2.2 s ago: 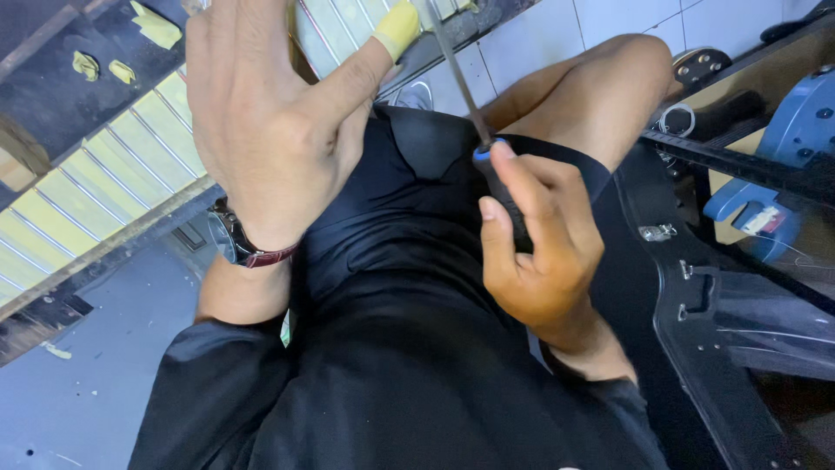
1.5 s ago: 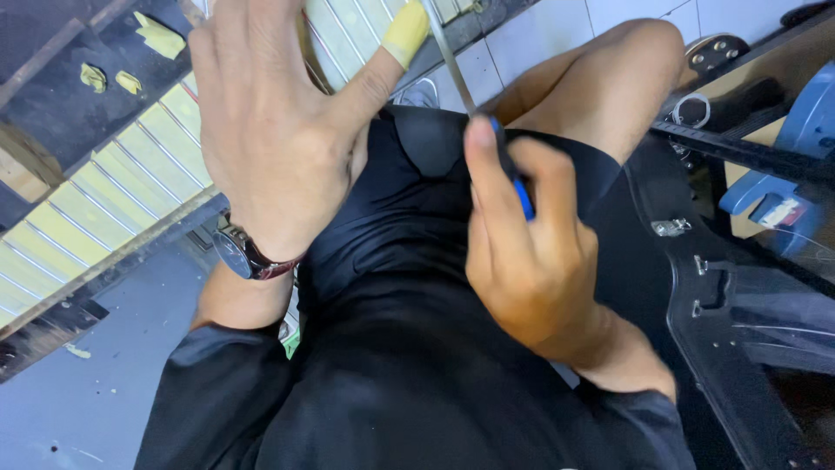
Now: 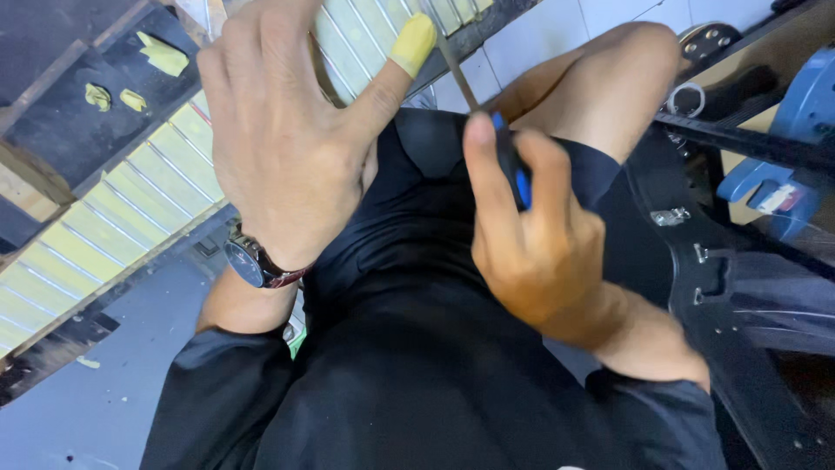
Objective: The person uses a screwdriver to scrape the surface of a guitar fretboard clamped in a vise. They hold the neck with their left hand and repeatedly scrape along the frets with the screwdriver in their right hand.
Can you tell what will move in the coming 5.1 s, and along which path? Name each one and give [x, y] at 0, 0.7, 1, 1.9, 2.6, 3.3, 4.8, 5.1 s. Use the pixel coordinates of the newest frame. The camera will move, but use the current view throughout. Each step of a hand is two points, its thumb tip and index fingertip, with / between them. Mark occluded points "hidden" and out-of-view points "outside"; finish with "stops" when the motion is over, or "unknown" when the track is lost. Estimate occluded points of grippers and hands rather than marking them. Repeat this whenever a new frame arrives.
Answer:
screwdriver-like file with black and blue handle: [475, 108] [457, 64] [449, 56] [500, 134] [497, 135] [490, 126] [478, 90] [469, 75]
left hand: [394, 45]/[406, 20] [392, 41]/[364, 5] [389, 47]/[403, 17] [375, 42]/[389, 35] [402, 48]/outside [416, 57]/outside [383, 58]/[427, 41] [402, 56]/[426, 34]
right hand: [508, 170]/[474, 126] [492, 139]/[469, 91] [476, 115]/[464, 52] [523, 193]/[529, 147] [511, 196]/[517, 143] [510, 180]/[504, 142] [522, 152]/[512, 91] [505, 134]/[502, 74]

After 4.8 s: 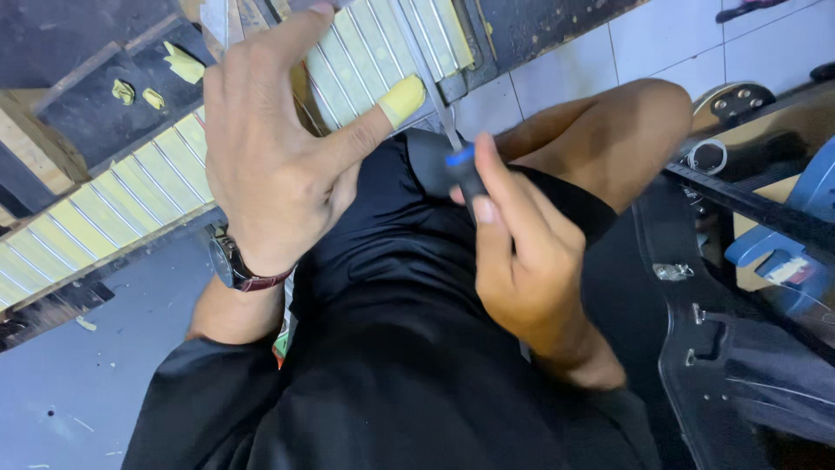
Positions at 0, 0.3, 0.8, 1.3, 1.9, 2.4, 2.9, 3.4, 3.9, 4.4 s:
screwdriver-like file with black and blue handle: [453, 137] [447, 122] [483, 197] [472, 179] [467, 143] [449, 114] [484, 121] [474, 163] [437, 103] [434, 86]
left hand: [370, 95]/[403, 92] [389, 96]/[402, 86] [395, 105]/[326, 18] [397, 117]/[330, 21] [396, 101]/[324, 19] [400, 107]/[325, 15] [396, 110]/[325, 23] [386, 84]/[396, 86] [383, 87]/[376, 49] [390, 94]/[323, 13]
right hand: [487, 199]/[484, 143] [475, 180]/[476, 126] [511, 249]/[510, 203] [492, 234]/[497, 187] [499, 210]/[499, 150] [470, 175]/[466, 127] [502, 193]/[514, 136] [490, 226]/[503, 180] [455, 169]/[458, 113] [463, 158]/[463, 93]

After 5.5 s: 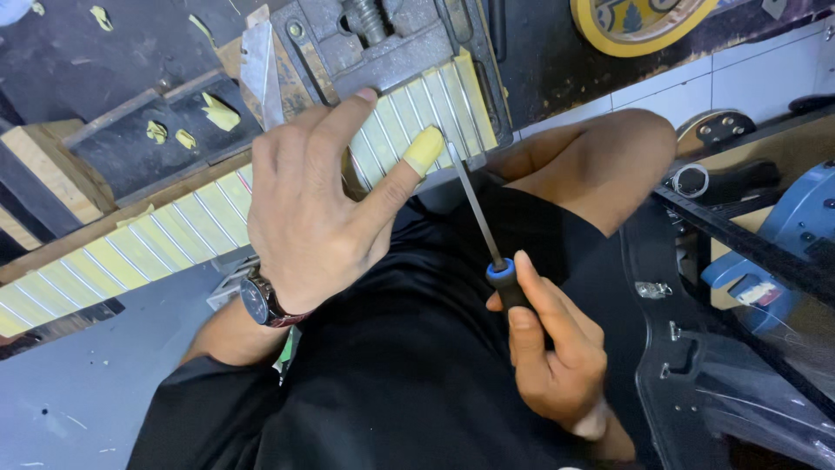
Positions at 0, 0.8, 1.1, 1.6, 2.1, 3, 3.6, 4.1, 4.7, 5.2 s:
screwdriver-like file with black and blue handle: [494, 252] [485, 244] [472, 210] [487, 239] [483, 243] [487, 198] [462, 183] [455, 158] [465, 176] [458, 162]
left hand: [417, 170]/[367, 103] [407, 160]/[411, 133] [403, 161]/[415, 138] [418, 161]/[417, 136] [412, 167]/[427, 142] [402, 167]/[418, 151] [426, 177]/[370, 102] [428, 170]/[368, 97] [424, 181]/[363, 101] [407, 157]/[439, 153]
right hand: [518, 308]/[520, 259] [500, 296]/[510, 247] [487, 272]/[496, 216] [502, 291]/[511, 247] [497, 294]/[505, 257] [502, 263]/[511, 206] [474, 245]/[480, 195] [473, 223]/[479, 166] [487, 244]/[494, 183] [478, 229]/[485, 168]

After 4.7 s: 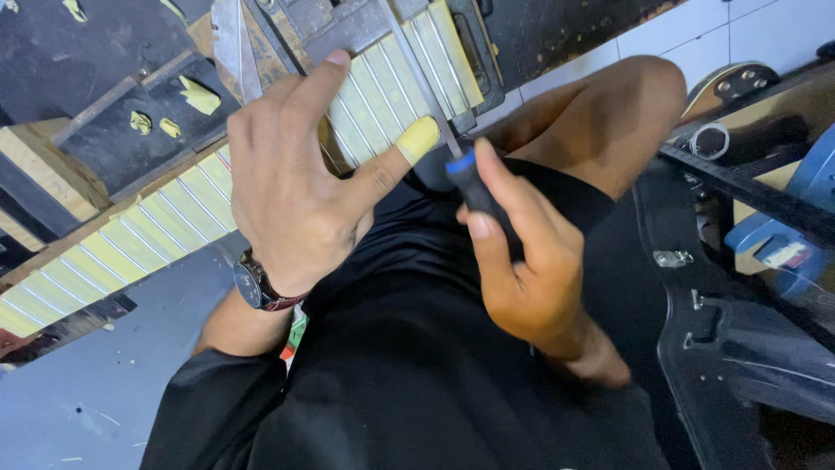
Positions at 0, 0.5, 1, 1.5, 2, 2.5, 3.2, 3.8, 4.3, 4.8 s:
screwdriver-like file with black and blue handle: [453, 145] [442, 128] [443, 122] [449, 134] [478, 152] [506, 201] [473, 150] [480, 209] [460, 164] [445, 149]
left hand: [409, 152]/[339, 71] [389, 128]/[418, 117] [390, 130]/[421, 130] [396, 133]/[425, 133] [391, 133]/[415, 132] [400, 128]/[384, 137] [404, 132]/[380, 120] [406, 122]/[414, 136] [415, 114]/[340, 49] [403, 124]/[406, 118]
right hand: [480, 215]/[484, 150] [469, 199]/[471, 132] [467, 194]/[469, 127] [470, 199]/[483, 139] [497, 220]/[508, 162] [519, 262]/[537, 212] [492, 219]/[500, 161] [494, 269]/[490, 232] [478, 224]/[477, 178] [471, 205]/[467, 156]

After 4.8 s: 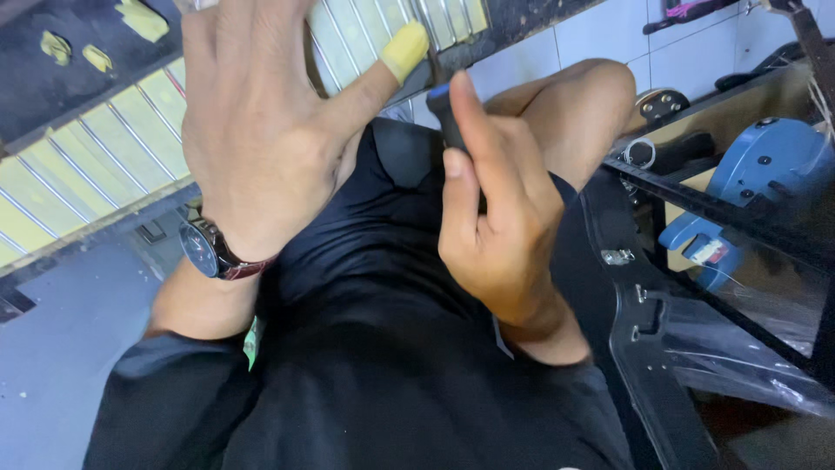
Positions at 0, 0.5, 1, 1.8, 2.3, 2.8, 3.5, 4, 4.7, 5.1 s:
screwdriver-like file with black and blue handle: [438, 78] [480, 174] [473, 167] [450, 96] [450, 87] [466, 140] [461, 103] [504, 147] [468, 120] [477, 144]
left hand: [395, 40]/[398, 37] [363, 32]/[398, 52] [407, 37]/outside [398, 52]/outside [392, 43]/outside [386, 44]/[393, 36] [393, 50]/[389, 34] [378, 58]/[367, 53] [334, 63]/[403, 33] [327, 57]/[412, 24]
right hand: [464, 148]/[464, 85] [495, 236]/[502, 195] [489, 236]/[494, 191] [486, 164]/[440, 113] [463, 156]/[449, 107] [471, 208]/[469, 159] [474, 174]/[471, 117] [516, 214]/[528, 167] [482, 176]/[482, 127] [492, 202]/[496, 154]

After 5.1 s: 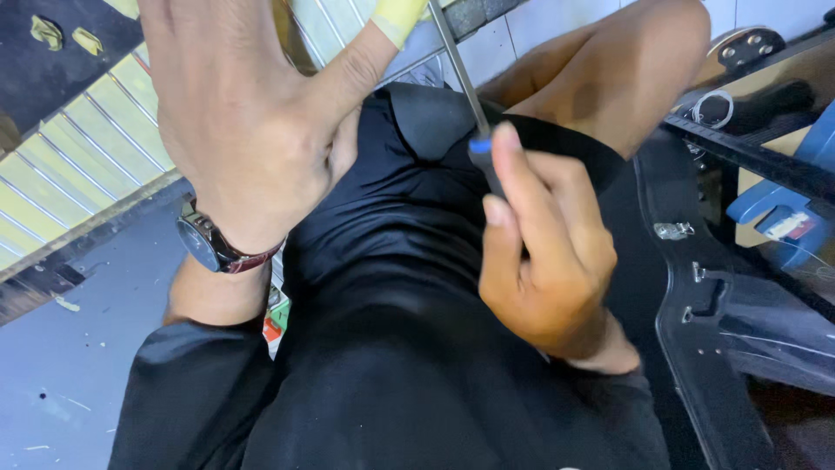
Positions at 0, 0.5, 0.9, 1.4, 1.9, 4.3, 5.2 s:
screwdriver-like file with black and blue handle: [481, 125] [468, 108] [482, 132] [466, 89] [553, 102] [554, 115] [480, 154]
left hand: [306, 30]/outside [345, 31]/outside [333, 27]/outside unknown
right hand: [499, 193]/[504, 136] [504, 168]/[464, 131] [494, 193]/[500, 144] [488, 164]/[492, 99] [573, 176]/[588, 106] [554, 175]/[580, 122] [494, 223]/[508, 172]

